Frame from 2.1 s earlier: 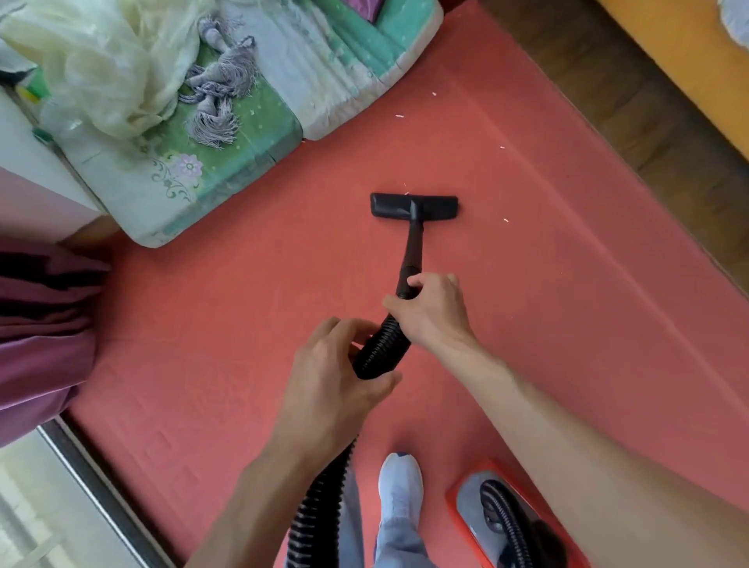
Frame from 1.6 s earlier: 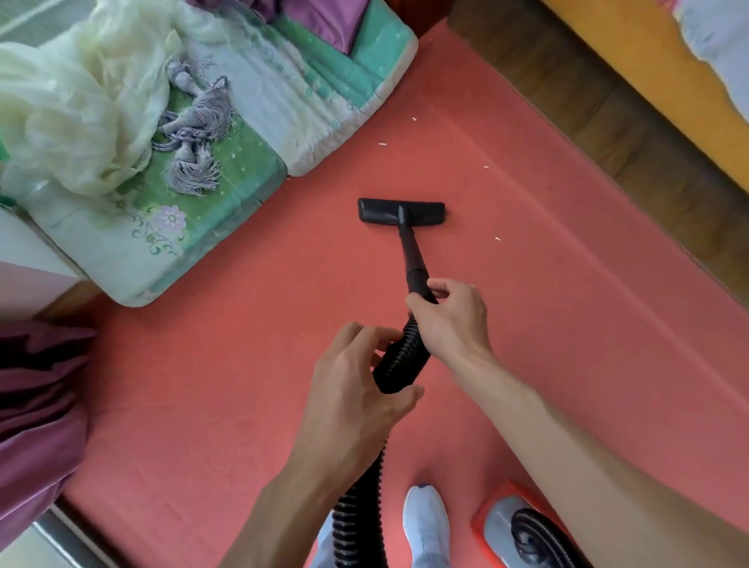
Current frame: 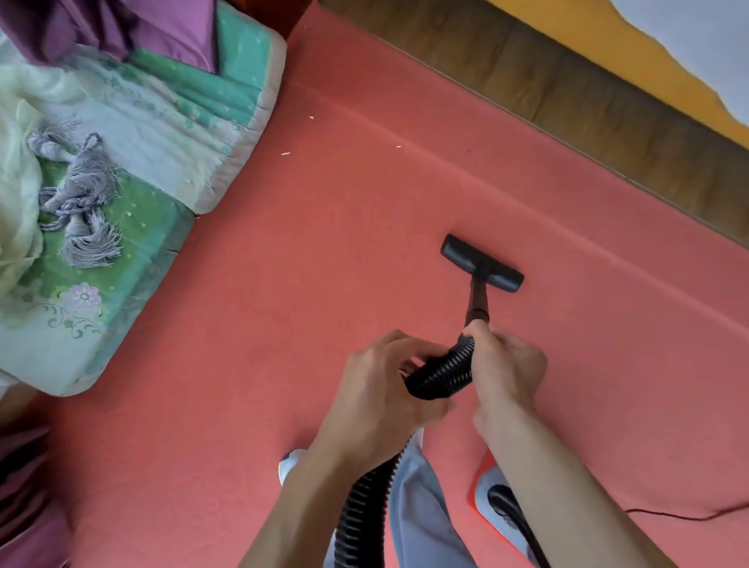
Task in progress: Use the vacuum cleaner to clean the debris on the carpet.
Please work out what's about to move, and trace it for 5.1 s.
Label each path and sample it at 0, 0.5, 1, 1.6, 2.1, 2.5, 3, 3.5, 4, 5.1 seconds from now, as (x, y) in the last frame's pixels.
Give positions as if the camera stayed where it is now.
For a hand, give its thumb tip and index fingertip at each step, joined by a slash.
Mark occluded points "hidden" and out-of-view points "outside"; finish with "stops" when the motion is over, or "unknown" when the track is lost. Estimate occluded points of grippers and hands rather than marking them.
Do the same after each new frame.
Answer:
black vacuum wand with floor nozzle and ribbed hose: (477, 314) (508, 305) (506, 314) (428, 263) (386, 175) (382, 173) (354, 197) (251, 229) (266, 196) (249, 114)
left hand: (448, 404)/(456, 355) (472, 385)/(495, 341) (473, 393)/(490, 351) (424, 364)/(420, 310) (378, 248)/(372, 205) (366, 251)/(368, 207) (343, 270)/(335, 235) (272, 312)/(250, 272) (287, 257)/(273, 237) (254, 175)/(235, 140)
right hand: (464, 329)/(466, 349) (502, 320)/(498, 333) (488, 326)/(484, 339) (425, 279)/(426, 292) (379, 189)/(389, 203) (378, 195)/(383, 213) (336, 207)/(353, 224) (267, 241)/(288, 258) (273, 209)/(290, 220) (261, 127)/(278, 139)

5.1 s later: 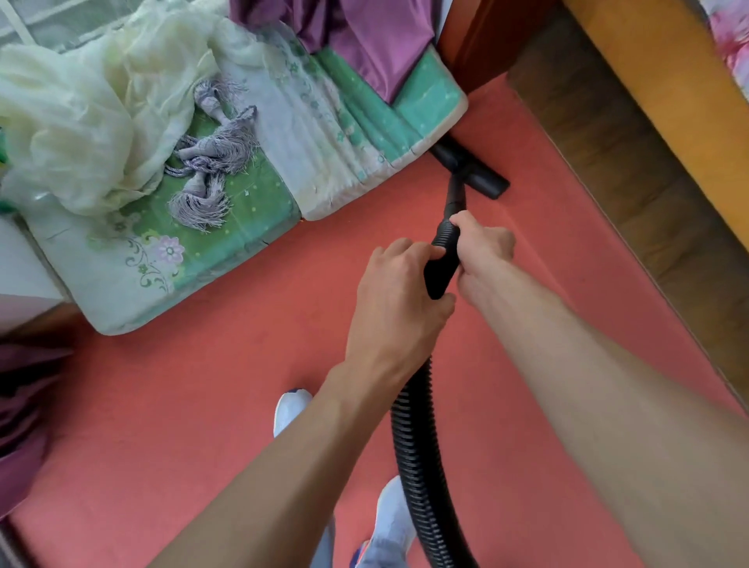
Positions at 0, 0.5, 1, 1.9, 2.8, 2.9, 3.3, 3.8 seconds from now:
black vacuum wand with floor nozzle and ribbed hose: (453, 213) (448, 229) (478, 198) (569, 112) (659, 136) (678, 121) (713, 106) (703, 101)
left hand: (441, 292)/(438, 245) (452, 338)/(460, 278) (472, 292)/(481, 244) (579, 191)/(570, 170) outside outside outside outside
right hand: (447, 218)/(452, 232) (458, 252)/(450, 276) (480, 222)/(476, 231) (544, 141)/(550, 159) (673, 151)/(656, 150) (693, 136)/(677, 135) (719, 109)/(709, 102) (703, 116)/(700, 104)

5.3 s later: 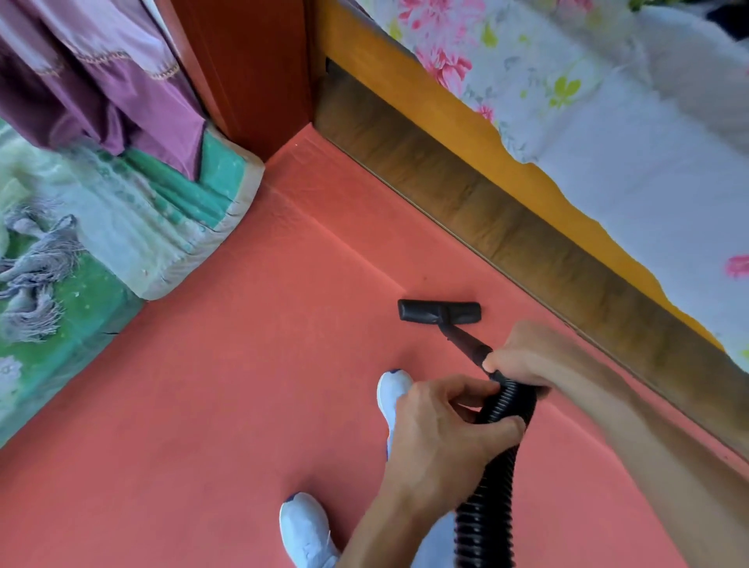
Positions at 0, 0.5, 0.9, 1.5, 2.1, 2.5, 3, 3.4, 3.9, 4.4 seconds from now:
black vacuum wand with floor nozzle and ribbed hose: (480, 353) (477, 370) (518, 368) (563, 355) (562, 359) (623, 443) (621, 442) (634, 490) outside (562, 561)
left hand: (525, 424)/(512, 393) (518, 444)/(511, 411) (554, 458)/(551, 423) (580, 428)/(581, 406) (560, 423)/(566, 407) (605, 498)/(622, 476) (589, 477)/(613, 473) (656, 562)/(648, 545) outside outside
right hand: (493, 368)/(511, 370) (482, 366)/(503, 379) (516, 364)/(529, 386) (552, 370)/(560, 377) (533, 373)/(532, 380) (595, 451)/(585, 467) (585, 442)/(570, 452) (602, 498)/(598, 513) outside (533, 555)/(526, 553)

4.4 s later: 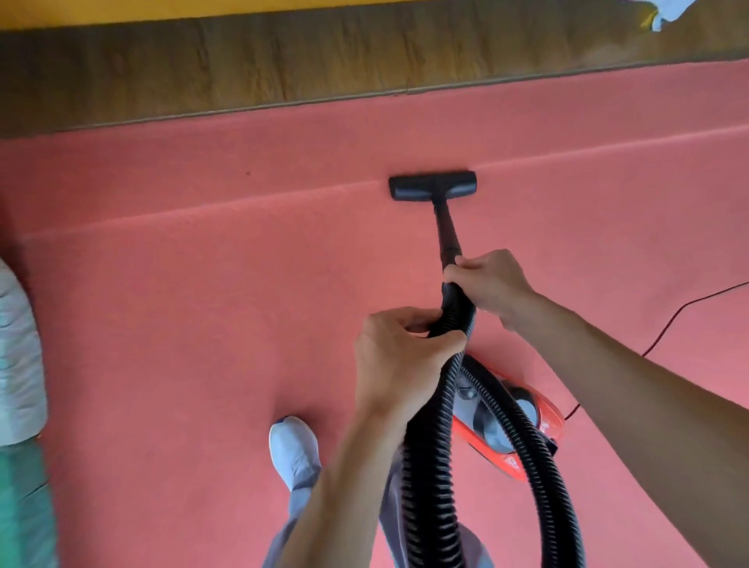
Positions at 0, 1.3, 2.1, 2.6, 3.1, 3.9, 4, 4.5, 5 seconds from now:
black vacuum wand with floor nozzle and ribbed hose: (451, 254) (299, 543) (289, 460) (272, 503) outside hidden hidden hidden hidden
left hand: (460, 338)/(459, 317) outside outside outside outside unknown
right hand: (446, 275)/(445, 280) (314, 516)/(323, 509) (292, 450)/(299, 440) (290, 487)/(297, 481) outside unknown

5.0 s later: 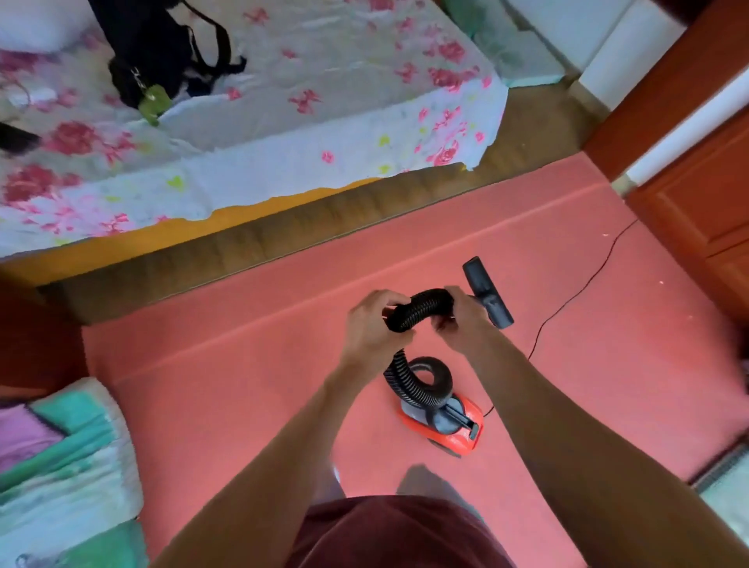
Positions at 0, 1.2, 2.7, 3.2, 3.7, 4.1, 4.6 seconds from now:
black vacuum wand with floor nozzle and ribbed hose: (447, 301) (564, 183) (644, 142) (645, 117) (658, 133) (634, 156) (632, 160)
red and grey vacuum canister: (442, 417) (442, 417) (617, 173) (635, 140) (625, 153) (619, 160) (405, 431)
left hand: (407, 334)/(407, 305) (520, 186)/(532, 168) (630, 129)/(636, 124) (638, 109)/(640, 107) (645, 123)/(643, 125) (629, 148)/(630, 147) (622, 158)/(623, 156)
right hand: (441, 290)/(445, 298) (549, 188)/(545, 200) (627, 154)/(622, 160) (630, 124)/(621, 141) (641, 141)/(642, 150) (619, 166)/(615, 172) (621, 170)/(616, 174)

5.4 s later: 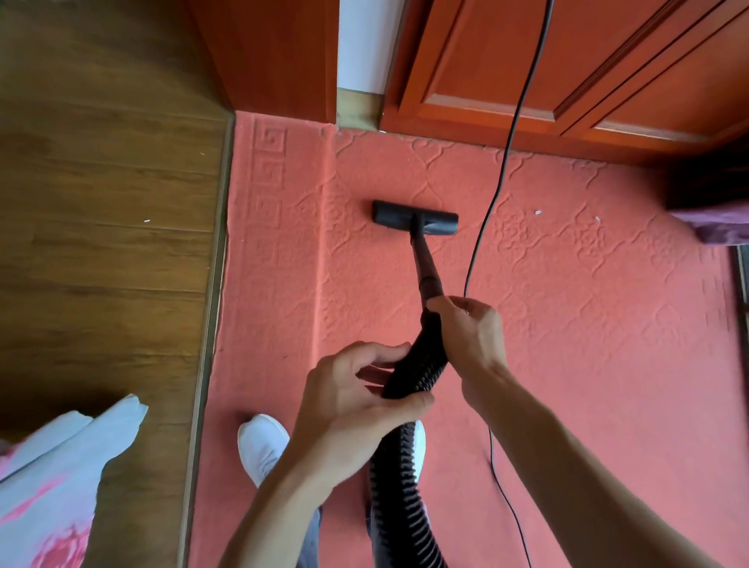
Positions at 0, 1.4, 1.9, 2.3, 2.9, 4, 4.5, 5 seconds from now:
black vacuum wand with floor nozzle and ribbed hose: (429, 288) (466, 540) outside outside outside outside outside (652, 506)
left hand: (429, 402)/(414, 353) outside outside outside outside unknown
right hand: (433, 305)/(432, 304) (456, 543)/(452, 527) outside outside outside outside outside (614, 498)/(602, 511)

